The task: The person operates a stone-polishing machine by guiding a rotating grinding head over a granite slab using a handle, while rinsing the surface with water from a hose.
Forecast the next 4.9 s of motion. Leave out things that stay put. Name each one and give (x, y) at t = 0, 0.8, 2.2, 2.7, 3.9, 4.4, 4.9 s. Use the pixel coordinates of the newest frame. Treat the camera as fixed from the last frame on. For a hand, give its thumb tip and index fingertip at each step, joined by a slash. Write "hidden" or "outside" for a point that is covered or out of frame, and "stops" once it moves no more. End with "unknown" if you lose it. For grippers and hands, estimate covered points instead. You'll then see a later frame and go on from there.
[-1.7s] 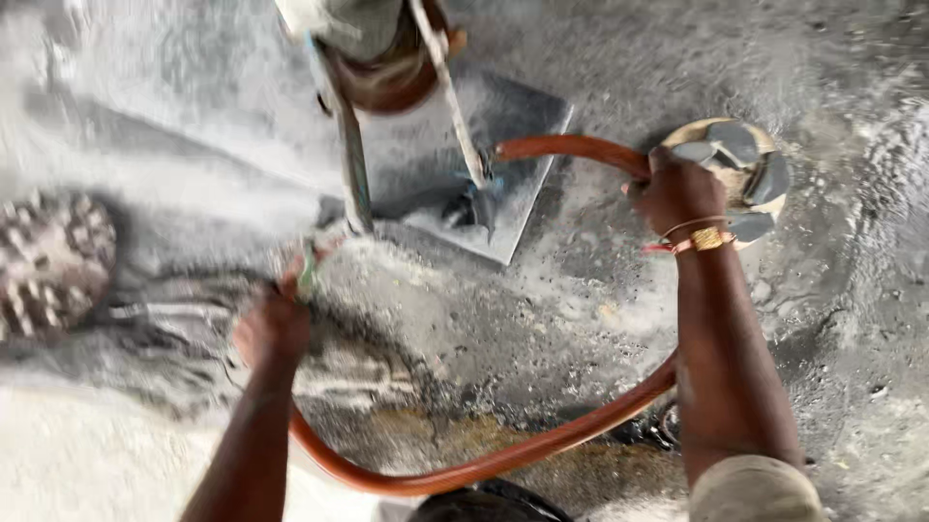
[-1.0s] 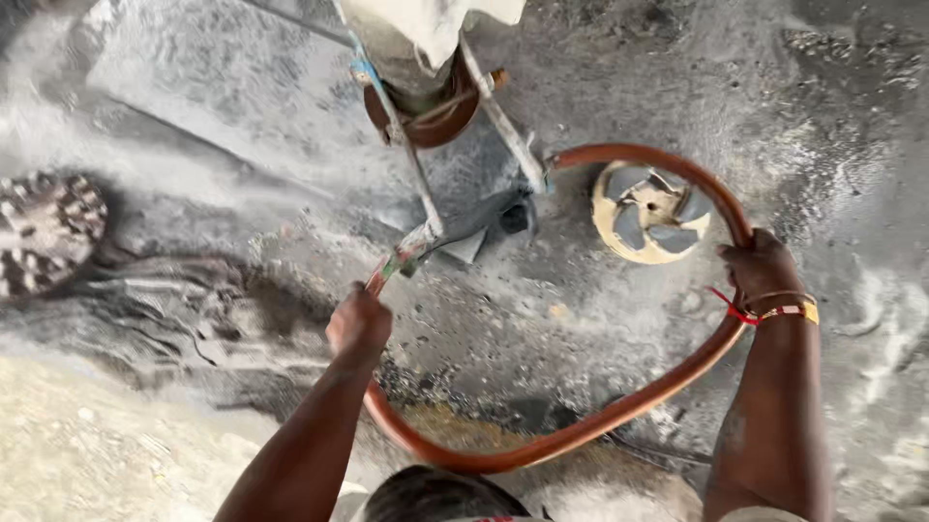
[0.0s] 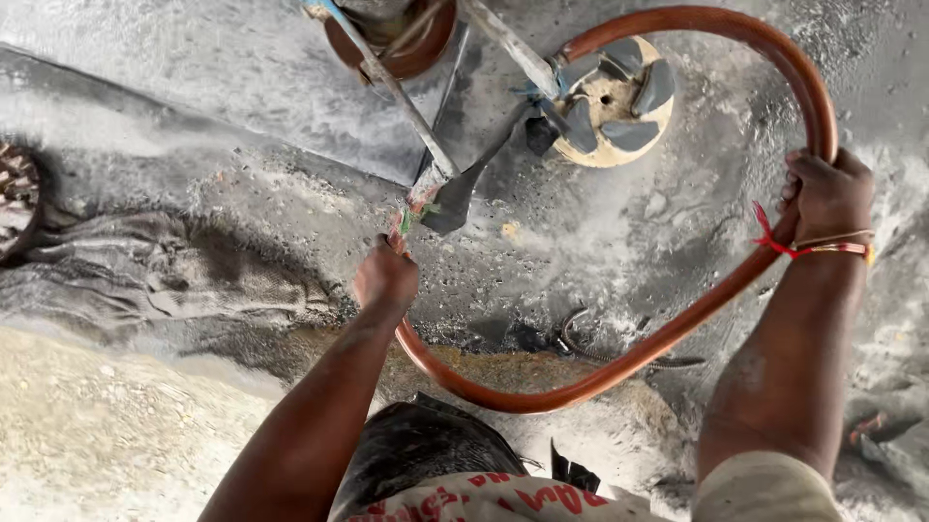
stone-polishing machine with orange loop handle: (395, 46) (423, 58) (404, 124) (370, 144) (353, 170) (298, 179) (283, 162)
left hand: (403, 255)/(389, 246) (451, 269)/(436, 254) (325, 386)/(329, 360) (247, 512)/(246, 493) (232, 505)/(226, 490) outside outside/(114, 517)
right hand: (796, 154)/(798, 155) (849, 147)/(857, 151) (774, 315)/(794, 319) (714, 365)/(730, 368) (634, 338)/(646, 343) (575, 356)/(582, 367) (539, 346)/(539, 359)

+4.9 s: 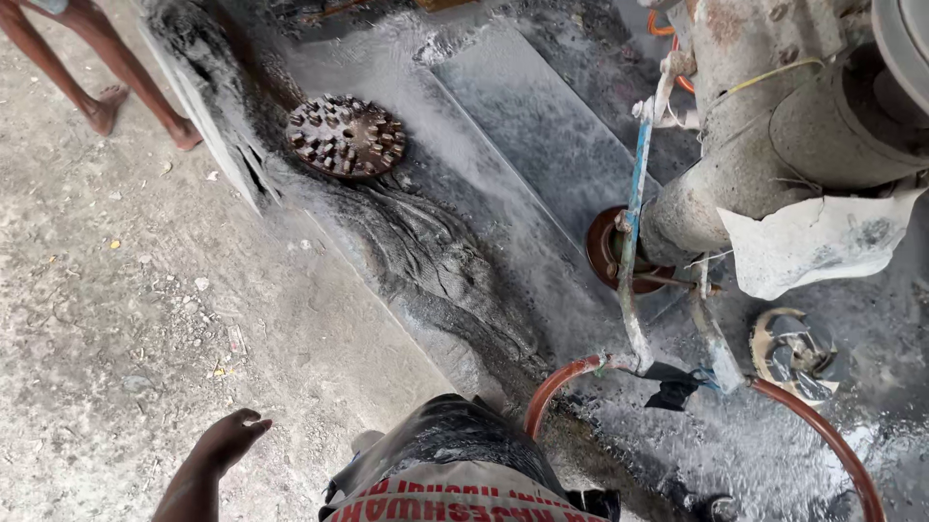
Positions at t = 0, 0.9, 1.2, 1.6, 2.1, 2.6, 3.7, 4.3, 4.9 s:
stone-polishing machine with orange loop handle: (633, 258) (667, 237) (667, 229) (651, 228) (616, 211) (585, 200) (629, 182) (559, 156) (515, 139)
left hand: (273, 420)/(258, 414) (335, 357)/(318, 347) (378, 338)/(366, 323) (557, 361)/(565, 348) (508, 385)/(516, 378) (460, 362)/(467, 354) (540, 351)/(533, 329) (419, 318)/(410, 291) (344, 273)/(320, 273)
right hand: (803, 490)/(805, 499) outside outside outside outside (667, 517)/outside (745, 485)/(743, 488) (591, 414)/(590, 420) (566, 368)/(578, 375)

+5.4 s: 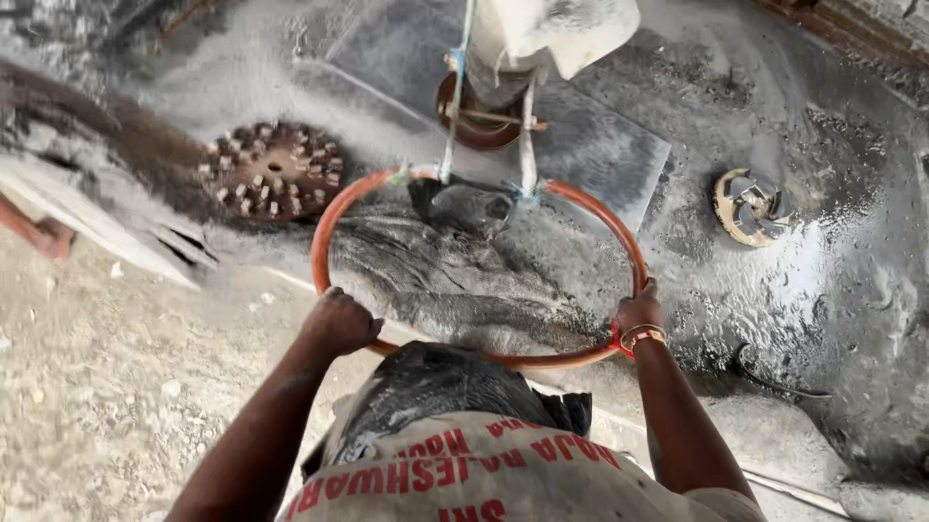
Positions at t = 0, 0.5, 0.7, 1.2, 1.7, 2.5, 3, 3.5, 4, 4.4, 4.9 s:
stone-polishing machine with orange loop handle: (483, 119) (507, 130) (520, 131) (556, 120) (561, 99) (527, 56) (482, 38) (426, 32) (412, 42) (442, 65) (510, 93)
left hand: (381, 327)/(356, 335) (422, 345)/(433, 344) (440, 344)/(449, 343) (507, 333)/(515, 331) (507, 307)/(506, 304) (481, 259)/(462, 253) (489, 281)/(475, 281) (308, 265)/(302, 259) (274, 288)/(269, 286) (360, 328)/(354, 318) (436, 345)/(432, 343)
right hand: (633, 305)/(651, 282) (683, 316)/(693, 318) (701, 317)/(714, 321) (758, 301)/(776, 302) (764, 273)/(778, 273) (713, 238)/(726, 238) (569, 252)/(578, 256) (461, 174)/(479, 156) (443, 201)/(455, 189) (512, 221)/(519, 207) (634, 274)/(640, 274)

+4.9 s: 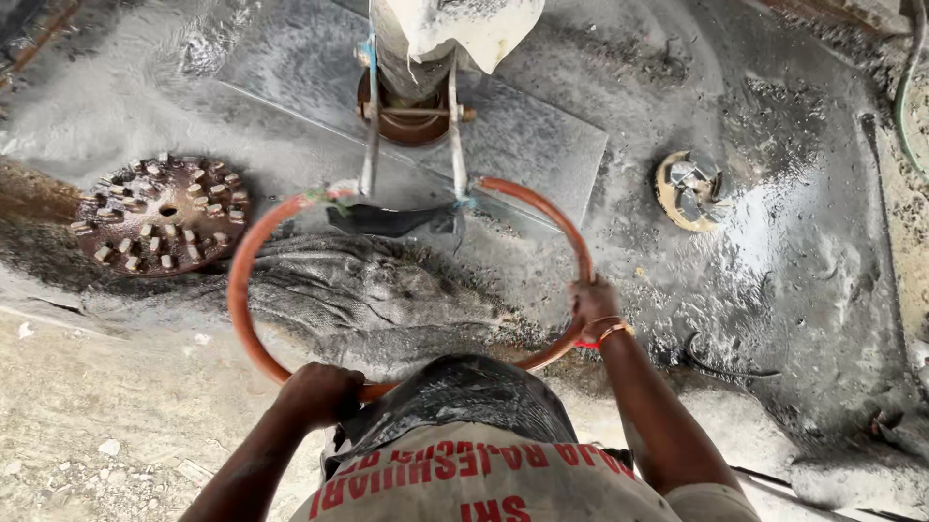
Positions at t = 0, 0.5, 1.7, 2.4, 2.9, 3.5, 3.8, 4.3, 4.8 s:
stone-polishing machine with orange loop handle: (408, 112) (472, 108) (518, 98) (534, 95) (552, 99) (558, 104) (551, 109) (523, 126) (489, 130)
left hand: (354, 400)/(351, 397) (448, 354)/(463, 348) (533, 334)/(543, 327) (558, 328)/(561, 319) (595, 329)/(603, 319) (614, 335)/(626, 329) (603, 355)/(603, 347) (548, 373)/(540, 369) (471, 378)/(470, 367)
right hand: (569, 287)/(576, 285) (663, 287)/(670, 291) (716, 279)/(721, 278) (717, 277)/(727, 279) (747, 275)/(755, 273) (773, 278)/(773, 279) (769, 289)/(774, 289) (737, 335)/(733, 344) (686, 188)/(751, 158)

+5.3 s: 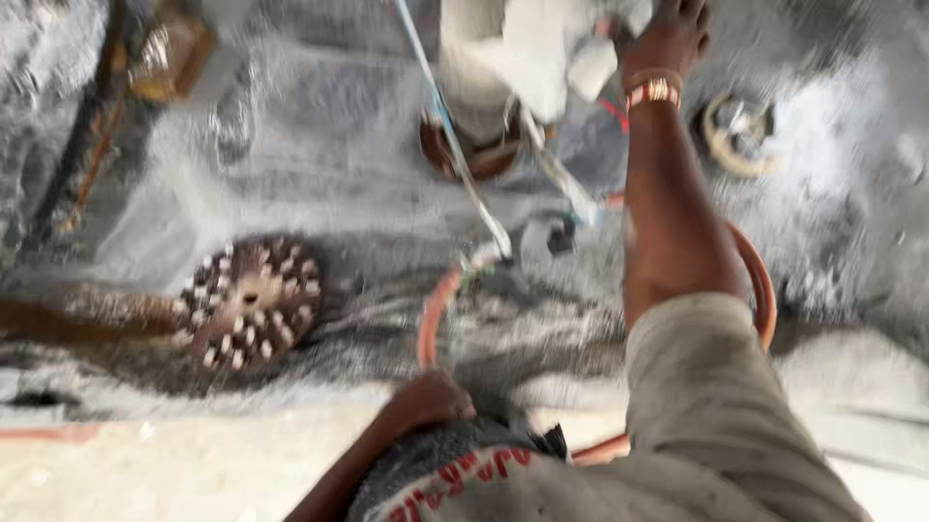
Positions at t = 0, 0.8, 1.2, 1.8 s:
stone-polishing machine with orange loop handle: (472, 148) (374, 173) (394, 176) (449, 136)
left hand: (466, 422)/(452, 416) (254, 397)/(245, 403) (434, 347)/(428, 349) (476, 257)/(469, 261)
right hand: (603, 33)/outside (531, 321)/(549, 314) (521, 348)/(541, 332) (631, 308)/(631, 309)

